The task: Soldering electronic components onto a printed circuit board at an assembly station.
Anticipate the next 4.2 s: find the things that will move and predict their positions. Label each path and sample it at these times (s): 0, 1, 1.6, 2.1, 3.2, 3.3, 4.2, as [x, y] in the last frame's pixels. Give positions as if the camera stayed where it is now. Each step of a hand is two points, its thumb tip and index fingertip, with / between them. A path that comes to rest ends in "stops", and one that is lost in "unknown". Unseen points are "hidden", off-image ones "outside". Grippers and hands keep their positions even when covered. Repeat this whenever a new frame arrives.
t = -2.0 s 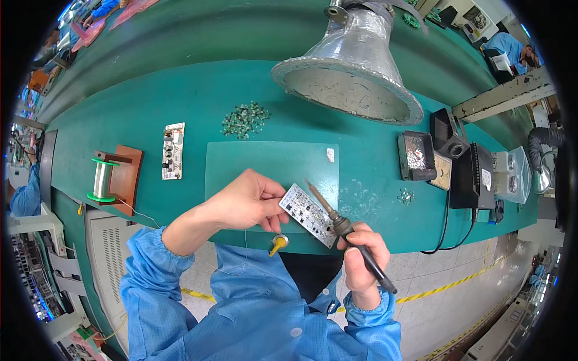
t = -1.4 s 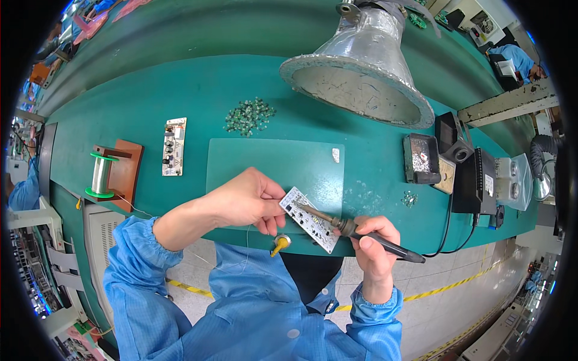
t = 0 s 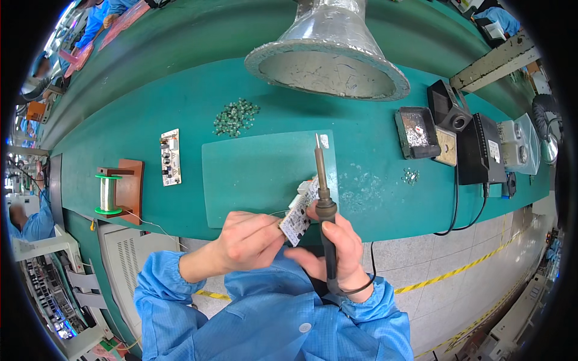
soldering iron: [326, 213] [284, 178] [324, 212] [345, 227] [333, 251] stops
white circuit board: [300, 211] [274, 191] [285, 196] [287, 183] [279, 186] stops
left hand: [280, 230]/[285, 226] [263, 217]/[264, 210] [273, 221]/[275, 220] [275, 213]/[278, 210] stops
right hand: [290, 247]/[324, 220] [287, 235]/[287, 201] [305, 242]/[320, 217] [334, 255]/[347, 230] [336, 267]/[335, 247] [337, 267]/[335, 248] [340, 268]/[339, 254]

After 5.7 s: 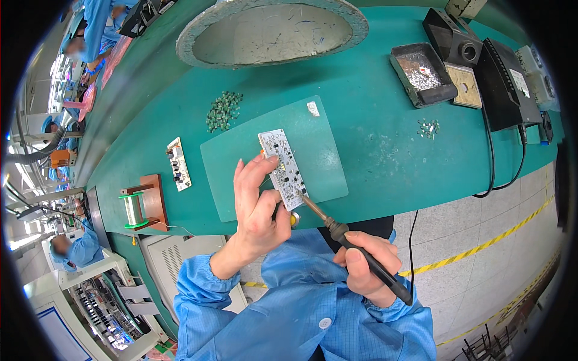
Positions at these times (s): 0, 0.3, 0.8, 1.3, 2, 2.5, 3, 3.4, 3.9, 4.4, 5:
soldering iron: [343, 236] [341, 240] [337, 243] [338, 242] [335, 244] [340, 242] [343, 238] [356, 235] [384, 229] [448, 217] [465, 196]
white circuit board: hidden [283, 169] [284, 169] [285, 169] [284, 169] [286, 169] [284, 170] [282, 171] [271, 173] stops
right hand: [348, 255]/[348, 233] [343, 259]/[346, 238] [336, 262]/[341, 245] [339, 264]/[344, 245] [334, 263]/[338, 247] [342, 262]/[346, 242] [347, 259]/[348, 236] [360, 263]/[363, 234] [384, 259]/[393, 227] [451, 245]/[457, 218] [458, 221]/[472, 193]

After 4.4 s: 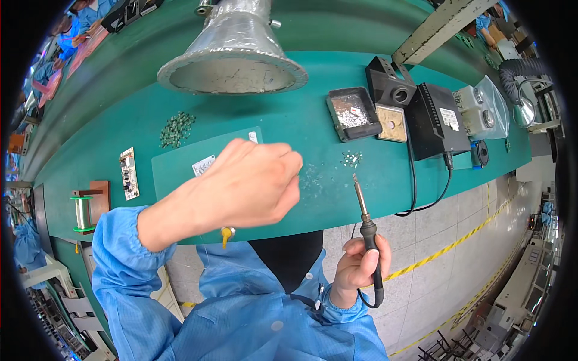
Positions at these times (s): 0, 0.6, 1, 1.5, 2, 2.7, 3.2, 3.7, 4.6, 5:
soldering iron: [368, 232] [383, 214] [374, 173] [358, 179] [356, 183] [354, 184] [348, 185] [348, 183] [347, 180] [339, 177]
white circuit board: [206, 166] [206, 166] [206, 166] [214, 201] [198, 197] [214, 205] [246, 223] [263, 228] [272, 221] [274, 214]
left hand: [285, 183]/[276, 179] [265, 161]/[266, 159] [196, 199]/[217, 175] [209, 198]/[221, 182] [192, 209]/[235, 204] [193, 206]/[240, 210] [230, 234]/[261, 210] [244, 241]/[270, 216] [259, 250]/[279, 213] [258, 240]/[274, 205]
right hand: [373, 255]/[377, 233] [378, 234]/[391, 211] [368, 185]/[382, 161] [348, 202]/[368, 172] [346, 204]/[362, 178] [343, 207]/[360, 177] [302, 221]/[337, 193] [290, 219]/[330, 192] [293, 209]/[338, 182] [291, 199]/[329, 173]

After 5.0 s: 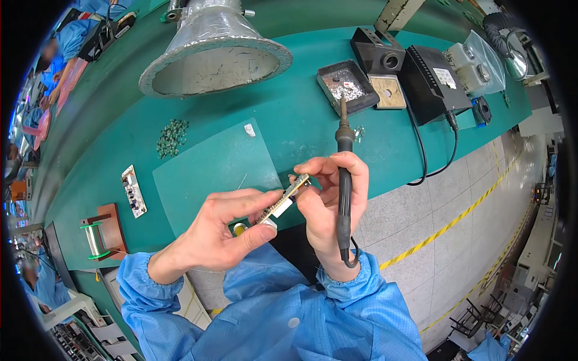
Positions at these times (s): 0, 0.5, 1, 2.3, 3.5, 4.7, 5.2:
soldering iron: [345, 153] [343, 147] [384, 138] [401, 87] [385, 147] [382, 156] [378, 155]
white circuit board: [283, 202] [271, 192] [222, 176] [212, 191] [246, 195] [291, 185] [291, 178]
thin solder wire: [241, 183] [241, 183] [241, 183] [241, 183] [241, 183] [192, 278] [200, 269]
left hand: [272, 233]/[283, 194] [254, 213]/[274, 185] [197, 200]/[226, 173] [186, 192]/[223, 185] [215, 182]/[252, 195] [237, 196]/[235, 189] [232, 196]/[232, 192]
right hand: [300, 185]/[334, 151] [313, 172]/[333, 140] [356, 159]/[364, 146] [388, 90]/[388, 80] [354, 175]/[369, 177] [313, 218]/[364, 179] [313, 210]/[362, 170]

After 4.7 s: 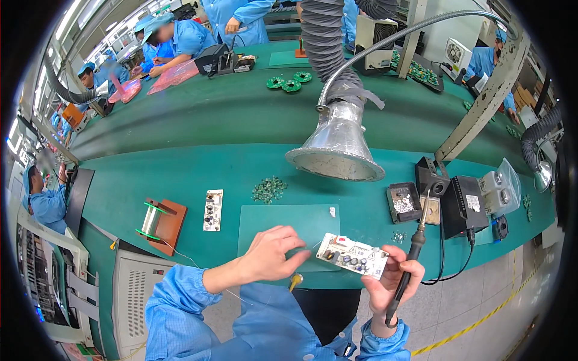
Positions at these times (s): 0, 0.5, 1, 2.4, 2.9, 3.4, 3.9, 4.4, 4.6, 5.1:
soldering iron: [415, 250] [413, 249] [413, 251] [411, 258] [391, 256] [390, 253] [370, 249] [351, 239] [349, 240] [361, 264]
white circuit board: [353, 255] [354, 251] [355, 253] [352, 271] [370, 274] [365, 267] [334, 255] [323, 245] stops
thin solder wire: [237, 296] [241, 294] [242, 298] [242, 298] [242, 298] [242, 298] [238, 297] [239, 301] [242, 300] [217, 276]
left hand: [306, 252]/[306, 247] [297, 251]/[299, 249] [303, 252]/[304, 241] [328, 280]/[340, 248] [345, 293]/[357, 255] [339, 289]/[349, 256] [290, 262]/[291, 253] [284, 266]/[285, 266] [286, 265]/[291, 261] [321, 288]/[323, 285]
right hand: [359, 282]/[400, 263] [360, 276]/[400, 257] [362, 277]/[401, 258] [352, 293]/[395, 272] [335, 297]/[377, 265] [338, 287]/[378, 263] [330, 273]/[356, 257] [326, 263]/[337, 247] [327, 262]/[336, 246] [332, 281]/[346, 276]

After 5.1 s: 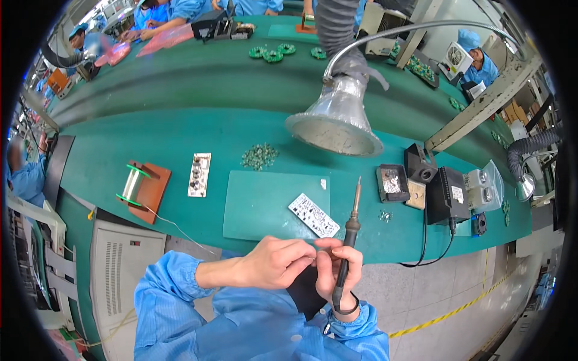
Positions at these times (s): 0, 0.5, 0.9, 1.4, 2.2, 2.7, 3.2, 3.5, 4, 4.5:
soldering iron: [350, 236] [376, 225] [351, 222] [349, 219] [355, 231] [344, 232] [352, 218] [335, 206] [344, 208] [351, 213]
thin solder wire: [201, 245] [190, 236] [247, 261] [183, 235] [181, 237] [187, 241] [178, 235] stops
left hand: [308, 259]/[311, 257] [272, 223]/[278, 217] [266, 206]/[279, 197] [282, 228]/[287, 203] [286, 242]/[282, 240] [312, 263]/[312, 256] [291, 246]/[289, 247] [290, 229]/[284, 228] [293, 222]/[288, 224] [296, 222]/[294, 221]
right hand: [319, 253]/[335, 247] [345, 239]/[360, 236] [315, 243]/[333, 228] [318, 242]/[331, 229] [341, 244]/[342, 248] [322, 254]/[336, 251] [327, 237]/[338, 230] [315, 230]/[321, 213] [328, 227]/[332, 213] [345, 235]/[348, 212]

